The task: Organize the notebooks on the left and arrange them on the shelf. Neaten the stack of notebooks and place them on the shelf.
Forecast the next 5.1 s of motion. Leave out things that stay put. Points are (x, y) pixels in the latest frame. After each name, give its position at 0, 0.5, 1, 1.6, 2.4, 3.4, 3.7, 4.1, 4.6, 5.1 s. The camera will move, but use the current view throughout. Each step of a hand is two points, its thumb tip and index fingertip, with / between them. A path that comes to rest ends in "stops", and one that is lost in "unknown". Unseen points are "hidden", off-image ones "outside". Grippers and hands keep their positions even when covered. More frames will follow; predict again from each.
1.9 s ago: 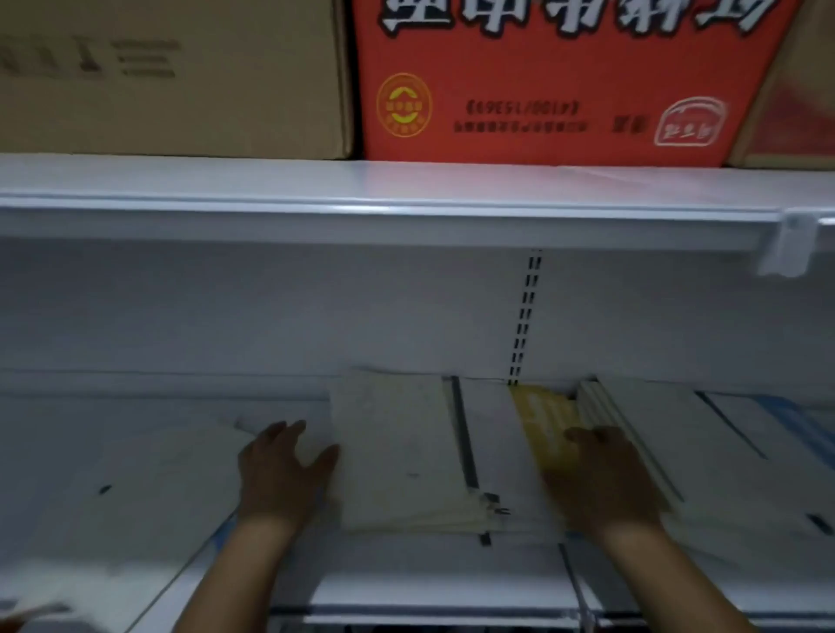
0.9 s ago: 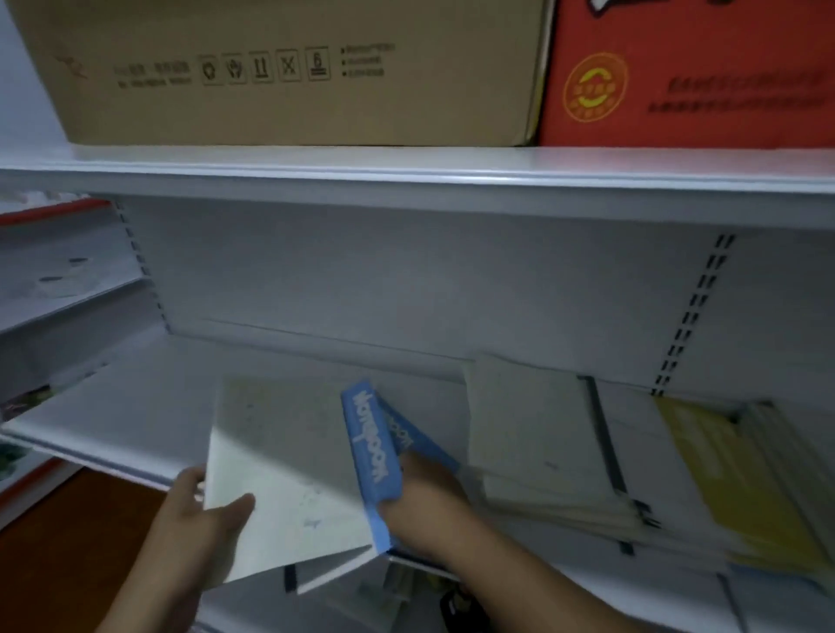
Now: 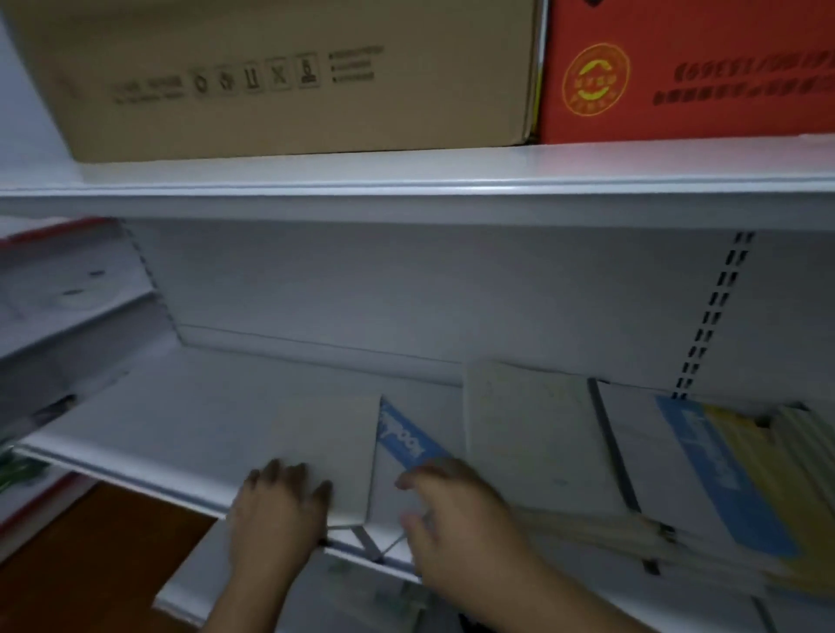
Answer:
thin cream notebooks: (324, 457) (252, 522) (504, 400) (550, 436) (550, 436) hidden hidden hidden hidden hidden
white notebook with blue stripe: (398, 463) (350, 492) (677, 449) (712, 467) (690, 452) outside outside hidden hidden hidden
stack of cream notebooks: (548, 446) (548, 446) (548, 446) (548, 446) (548, 446) (548, 446) (548, 446) (548, 446) (561, 442) (610, 460)
stack of yellow-striped notebooks: (744, 489) (744, 489) (744, 489) (744, 489) (800, 483) hidden hidden hidden hidden hidden
left hand: (324, 481)/(306, 472) (232, 580)/(220, 557) (486, 436)/(462, 394) (727, 533)/(704, 451) (680, 556)/(655, 496) outside outside outside/(794, 425) (528, 423)/(521, 424) (588, 430)/(578, 441)
right hand: (404, 515)/(394, 489) (350, 513)/(396, 458) (722, 453)/(710, 437) (834, 612)/(834, 595) (692, 497)/(699, 494) outside outside (831, 475)/(796, 464) (616, 429)/(627, 430) (618, 483)/(626, 448)

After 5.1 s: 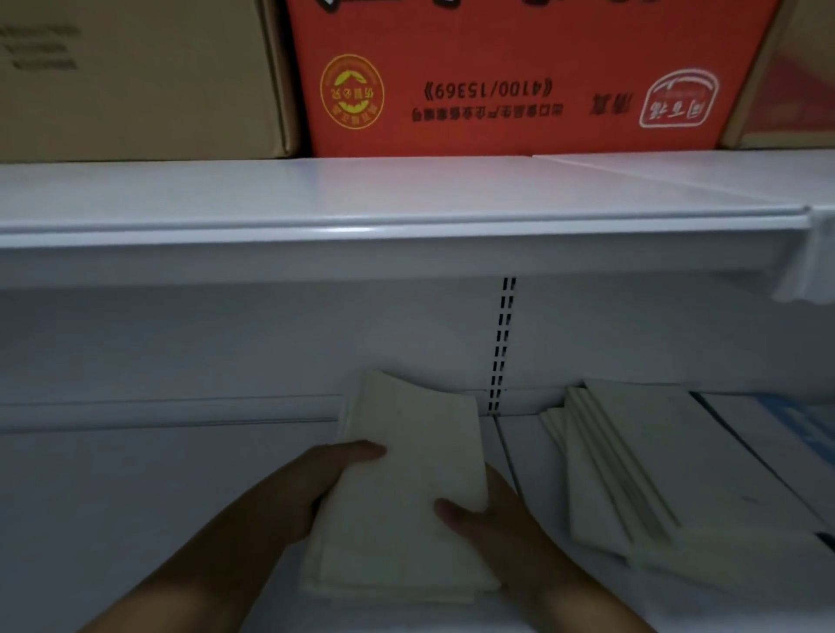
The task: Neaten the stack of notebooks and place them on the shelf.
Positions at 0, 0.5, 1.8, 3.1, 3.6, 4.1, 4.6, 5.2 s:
stack of cream notebooks: (407, 489) (419, 462) (404, 472) (391, 472) (395, 468) (393, 468) (413, 471) (413, 471)
left hand: (395, 456)/(397, 464) (387, 501)/(345, 409) (349, 415)/(332, 357) (350, 456)/(353, 475) (342, 566)/(336, 553) (362, 441)/(370, 446) (579, 486)/(561, 446) (695, 458)/(670, 456)
right hand: (427, 505)/(442, 460) (438, 448)/(468, 416) (512, 395)/(470, 383) (437, 439)/(432, 456) (435, 562)/(430, 484) (438, 450)/(429, 427) (633, 433)/(625, 409) (772, 521)/(721, 461)

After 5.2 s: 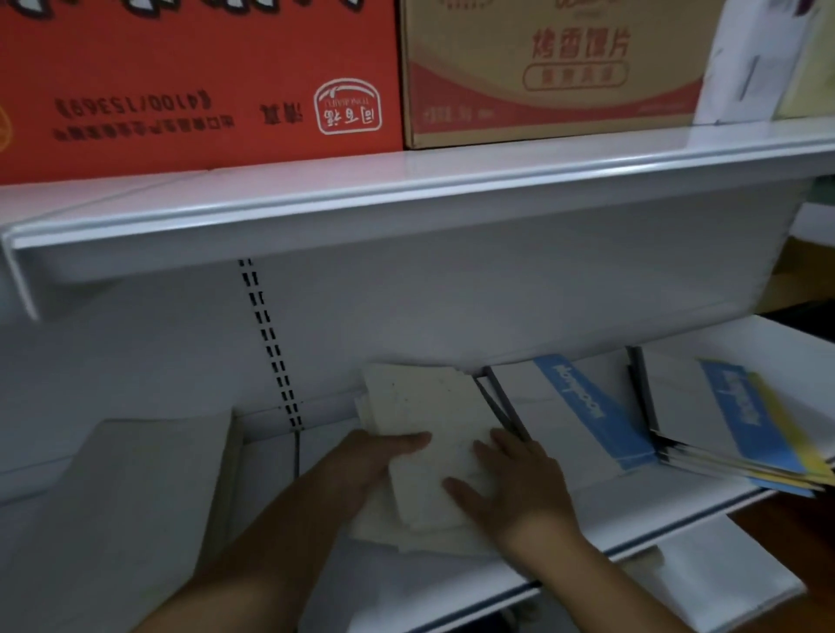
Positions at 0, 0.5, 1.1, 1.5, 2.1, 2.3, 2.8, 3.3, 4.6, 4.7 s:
stack of cream notebooks: (124, 522) (124, 522) (124, 522) (124, 522) (124, 522) (124, 522) (124, 522) (124, 522) (138, 521) (145, 520)
stack of cream speckled notebooks: (428, 450) (392, 419) (370, 504) (432, 462) (437, 461) (391, 453) (362, 487) (346, 475) (283, 484) (286, 484)
left hand: (430, 436)/(425, 437) (378, 491)/(324, 395) (381, 621)/(315, 483) (425, 455)/(404, 454) (420, 476)/(386, 414) (380, 541)/(298, 429) (354, 556)/(286, 468) (167, 461)/(118, 405) (56, 505)/(109, 493) (63, 502)/(109, 492)
right hand: (449, 485)/(471, 431) (448, 443)/(452, 389) (412, 556)/(412, 480) (445, 432)/(444, 425) (449, 452)/(475, 381) (410, 475)/(424, 413) (388, 506)/(394, 432) (347, 468)/(362, 438) (279, 597)/(302, 456) (286, 583)/(299, 454)

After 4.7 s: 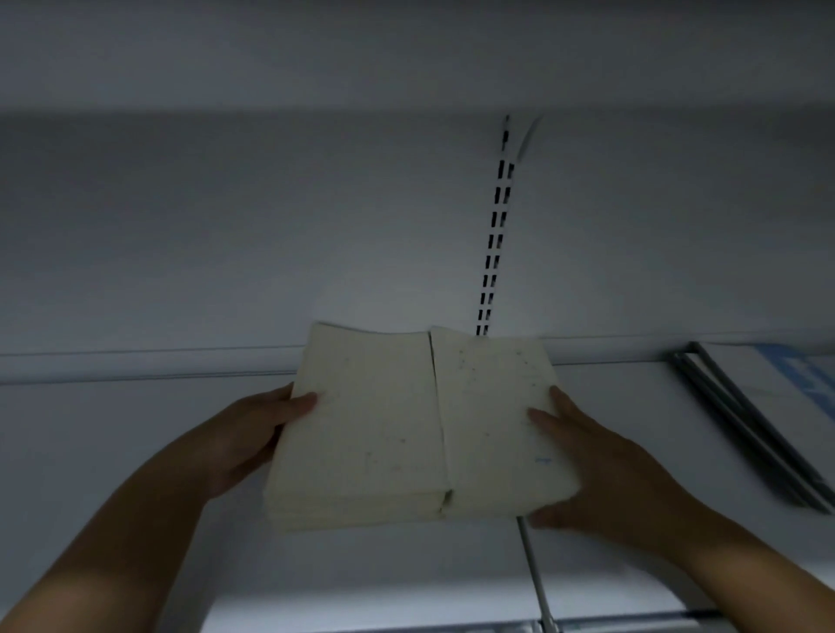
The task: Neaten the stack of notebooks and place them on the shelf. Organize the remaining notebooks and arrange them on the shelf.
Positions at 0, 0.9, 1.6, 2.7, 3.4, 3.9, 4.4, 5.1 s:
stack of cream notebooks: (363, 424) (368, 426) (365, 427) (424, 403) stops
stack of cream speckled notebooks: (502, 424) (518, 423) (513, 424) (485, 415) stops
stack of blue-striped notebooks: (770, 418) (770, 418) (770, 418) (740, 417) (720, 446) (724, 434) (679, 389) (746, 398)
left hand: (329, 395)/(333, 391) (321, 385)/(335, 405) (315, 388)/(336, 405) (693, 443)/(672, 399) (812, 394)/(783, 397) outside/(806, 396) outside/(793, 340) outside
right hand: (528, 526)/(526, 397) (555, 431)/(539, 401) (545, 396)/(530, 379) (821, 398)/(828, 389) outside outside outside outside

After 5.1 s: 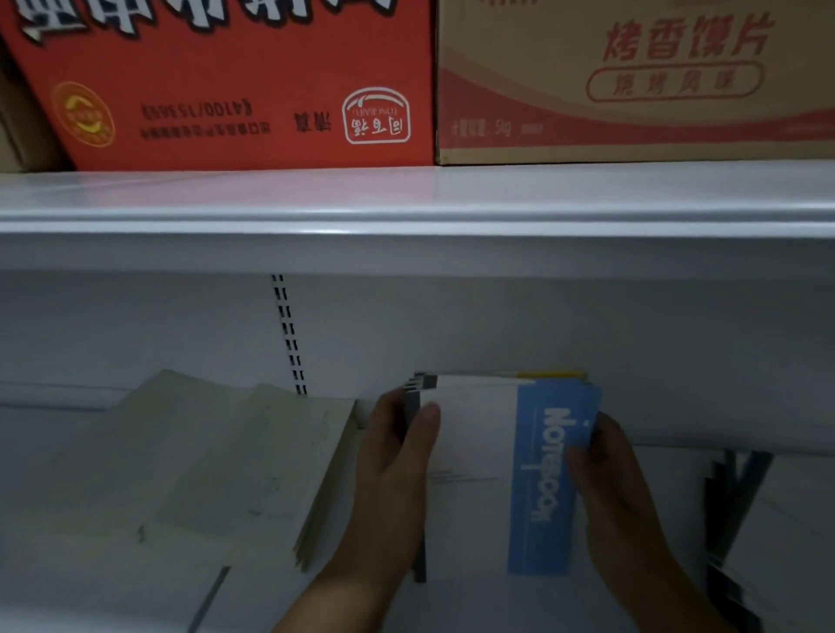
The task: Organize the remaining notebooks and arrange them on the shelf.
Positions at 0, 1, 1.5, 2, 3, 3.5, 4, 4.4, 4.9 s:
white notebook with blue stripe: (789, 535) (789, 535) (789, 535) (789, 535) outside (633, 472) (642, 497) (639, 500) (647, 499)
stack of yellow-striped notebooks: (780, 542) (780, 542) (780, 542) (780, 542) outside (626, 472) (635, 487) (636, 491) (645, 489)
stack of blue-striped notebooks: (498, 476) (435, 490) (401, 491) (394, 490) (384, 490) stops
left hand: (441, 391)/(448, 392) (371, 477)/(345, 411) (255, 601)/(288, 489) outside/(380, 544) outside/(808, 538) (571, 492)/(530, 415) (593, 514)/(558, 431) (577, 506)/(567, 441) (589, 396)/(587, 414)
right hand: (584, 478)/(564, 408) (477, 473)/(471, 475) (432, 471)/(434, 492) (428, 501)/(437, 479) outside (656, 510)/(670, 459) (754, 512)/(696, 429) (708, 478)/(727, 440) (718, 462)/(700, 444)

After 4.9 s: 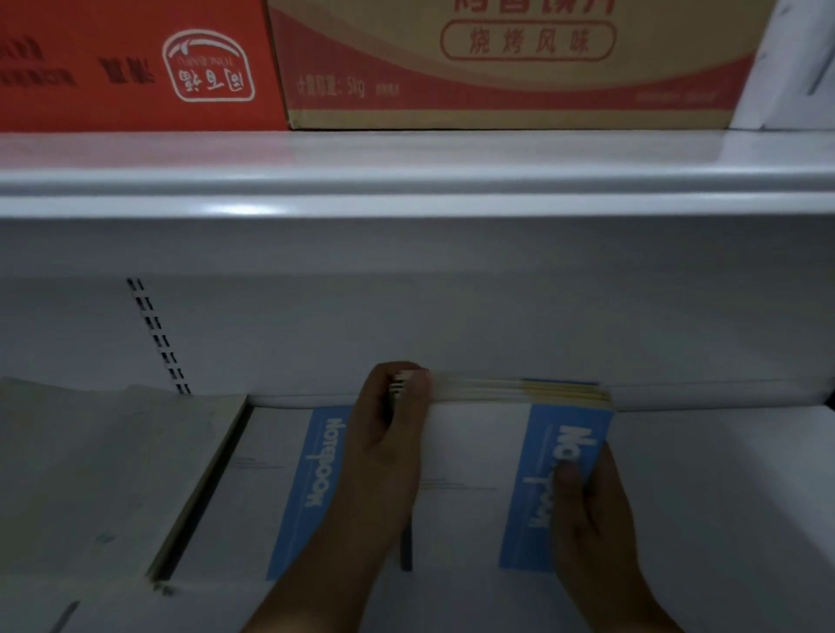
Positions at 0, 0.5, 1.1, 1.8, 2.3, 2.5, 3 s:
white notebook with blue stripe: hidden hidden hidden (421, 481) (421, 481) (421, 481) (366, 448)
white notebook with blue stripe: (496, 483) (451, 479) (410, 480) (278, 493) (267, 485) (262, 486) (229, 467)
stack of yellow-striped notebooks: (496, 472) (453, 482) (420, 482) (421, 489) stops
left hand: (435, 384)/(442, 401) (426, 443)/(385, 395) (376, 558)/(373, 462) (247, 557)/(314, 487) (289, 588)/(332, 482) (300, 585)/(333, 477) (259, 558)/(325, 531)
right hand: (561, 439)/(550, 422) (498, 450)/(486, 442) (460, 448)/(473, 467) (452, 489)/(463, 456) (451, 494)/(461, 461) (449, 497)/(467, 460) (465, 485)/(462, 467)

